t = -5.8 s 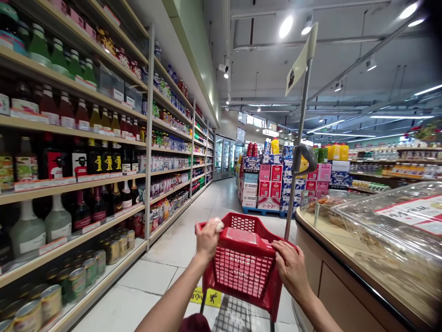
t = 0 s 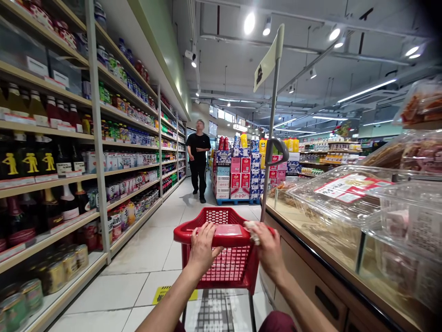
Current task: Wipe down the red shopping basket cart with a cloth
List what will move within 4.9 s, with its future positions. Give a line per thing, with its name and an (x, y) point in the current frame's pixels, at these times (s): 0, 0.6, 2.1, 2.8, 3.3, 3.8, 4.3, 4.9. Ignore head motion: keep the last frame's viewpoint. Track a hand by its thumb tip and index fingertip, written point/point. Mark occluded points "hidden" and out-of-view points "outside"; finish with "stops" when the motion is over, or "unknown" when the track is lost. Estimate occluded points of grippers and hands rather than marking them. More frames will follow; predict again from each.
crumpled white cloth: (251, 231) (245, 228) (216, 228) (224, 235) (195, 232) (178, 228) (194, 230) (230, 236)
left hand: (218, 244)/(218, 227) (214, 241)/(215, 224) (212, 231)/(219, 224) (221, 238)/(228, 231) (196, 236)/(204, 228) (180, 232)/(186, 224) (192, 234)/(200, 227) (222, 237)/(230, 233)
right hand: (257, 239)/(248, 227) (252, 239)/(247, 222) (252, 244)/(247, 226) (252, 244)/(245, 229) (250, 244)/(245, 228) (249, 242)/(246, 228) (246, 244)/(242, 231) (250, 242)/(249, 225)

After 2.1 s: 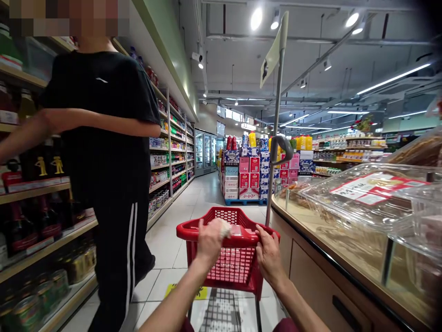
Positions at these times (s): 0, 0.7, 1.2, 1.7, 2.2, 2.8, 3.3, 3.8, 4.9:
red shopping basket cart: (227, 249) (226, 250) (226, 249) (225, 249) (222, 249) (224, 249) (224, 244) (221, 244) (217, 244)
crumpled white cloth: (224, 229) (232, 236) (202, 231) (186, 227) (201, 230) (237, 237) (220, 232) (270, 236) (255, 221)
left hand: (220, 231)/(227, 225) (228, 239)/(236, 232) (204, 235)/(211, 228) (188, 232)/(194, 224) (200, 234)/(208, 227) (230, 238)/(238, 234) (217, 244)/(219, 225) (211, 240)/(212, 224) (221, 241)/(221, 226)
right hand: (262, 246)/(256, 227) (261, 246)/(254, 231) (259, 246)/(254, 230) (258, 244)/(255, 229) (255, 246)/(251, 232) (259, 244)/(257, 227) (223, 241)/(218, 230) (269, 223)/(265, 224) (253, 222)/(248, 215)

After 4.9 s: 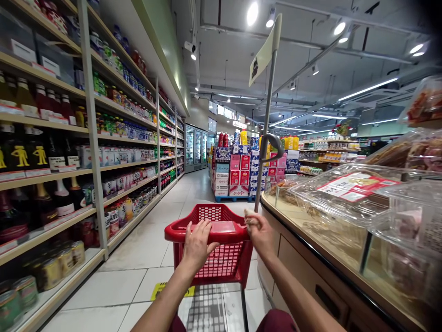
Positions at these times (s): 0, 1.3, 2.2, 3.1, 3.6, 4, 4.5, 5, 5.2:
red shopping basket cart: (211, 244) (210, 244) (216, 247) (213, 243) (215, 251) (216, 252) (219, 251) stops
crumpled white cloth: (249, 219) (224, 234) (241, 229) (269, 218) (256, 233) (261, 233) (290, 231) (270, 243) (279, 239)
left hand: (215, 241)/(215, 225) (199, 240)/(196, 227) (217, 247)/(211, 239) (222, 247)/(219, 238) (217, 253)/(220, 251) (222, 253)/(225, 245) (225, 258)/(224, 243) (217, 267)/(218, 249) (220, 264)/(220, 247)
right hand: (247, 221)/(243, 213) (227, 231)/(220, 223) (244, 227)/(237, 219) (273, 222)/(266, 217) (261, 239)/(253, 231) (272, 237)/(265, 232) (284, 235)/(279, 228) (278, 261)/(268, 257) (281, 257)/(272, 250)

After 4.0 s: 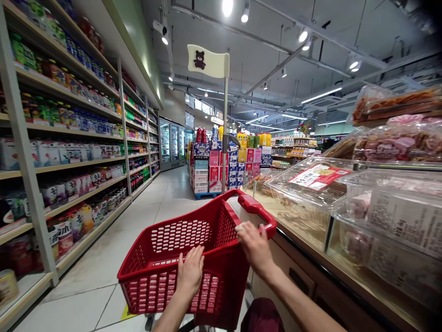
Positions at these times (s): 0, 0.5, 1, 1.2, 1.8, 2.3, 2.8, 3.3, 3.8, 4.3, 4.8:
red shopping basket cart: (195, 258) (197, 256) (197, 256) (199, 255) (199, 256) (195, 257) (196, 261) (192, 250) (189, 246) (185, 241) (190, 248)
crumpled white cloth: (241, 231) (268, 225) (250, 240) (258, 234) (244, 266) (219, 241) (142, 305) (178, 272) (185, 257) (193, 249) (198, 247)
left hand: (201, 258)/(205, 249) (204, 262)/(203, 246) (196, 274)/(197, 253) (199, 271)/(199, 251) (196, 275)/(199, 252) (167, 287)/(171, 261) (113, 322)/(130, 282) (170, 284)/(176, 276) (169, 269)/(175, 266) (157, 264)/(163, 264) (161, 264)/(166, 269)
right hand: (252, 234)/(245, 229) (263, 230)/(258, 223) (258, 257)/(249, 254) (261, 253)/(252, 246) (255, 265)/(244, 262) (224, 267)/(215, 262) (133, 330)/(126, 331) (185, 268)/(178, 260) (188, 263)/(182, 252) (197, 265)/(189, 257) (203, 268)/(195, 265)

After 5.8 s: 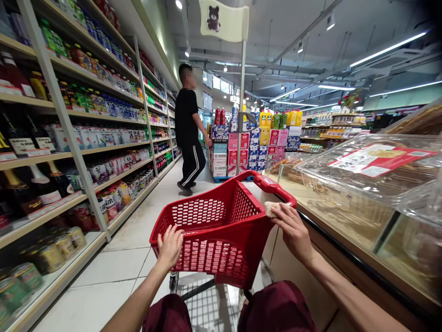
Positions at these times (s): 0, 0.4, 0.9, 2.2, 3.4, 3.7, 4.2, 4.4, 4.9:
red shopping basket cart: (215, 231) (215, 231) (212, 234) (218, 238) (221, 240) (223, 242) stops
crumpled white cloth: (272, 209) (286, 202) (253, 211) (292, 212) (252, 235) (212, 243) (207, 245) (172, 252) (160, 256)
left hand: (181, 237)/(184, 234) (178, 237)/(175, 232) (201, 246)/(201, 233) (200, 261)/(204, 236) (251, 242)/(252, 226) (217, 247)/(224, 236) (194, 255)/(204, 242) (168, 261)/(180, 246) (155, 268)/(168, 249)
right hand: (276, 235)/(265, 234) (290, 223)/(278, 219) (265, 212)/(253, 210) (296, 228)/(283, 215) (274, 251)/(262, 229) (268, 251)/(257, 237) (249, 245)/(241, 235) (245, 245)/(240, 235) (244, 250)/(239, 237)

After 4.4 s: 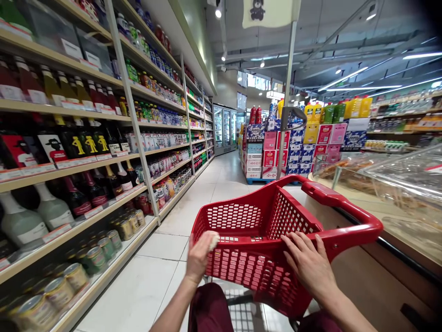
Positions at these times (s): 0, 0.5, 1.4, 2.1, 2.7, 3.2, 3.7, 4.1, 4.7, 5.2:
red shopping basket cart: (259, 242) (259, 242) (256, 242) (253, 239) (254, 234) (252, 232) (254, 231) (256, 231) stops
crumpled white cloth: (213, 240) (203, 241) (246, 240) (267, 238) (249, 236) (269, 238) (309, 215) (316, 212) (292, 224) (330, 210)
left hand: (210, 247)/(219, 236) (199, 251)/(209, 237) (233, 250)/(244, 240) (250, 245)/(263, 236) (241, 251)/(245, 234) (238, 254)/(247, 234) (241, 252)/(249, 231) (241, 253)/(250, 232) (243, 254)/(251, 232) (247, 255)/(251, 231)
right hand: (288, 249)/(283, 237) (287, 254)/(280, 239) (287, 252)/(279, 237) (293, 247)/(284, 232) (247, 242)/(242, 231) (291, 248)/(281, 243) (328, 226)/(315, 219) (320, 227)/(307, 219) (321, 237)/(303, 227) (327, 234)/(312, 218)

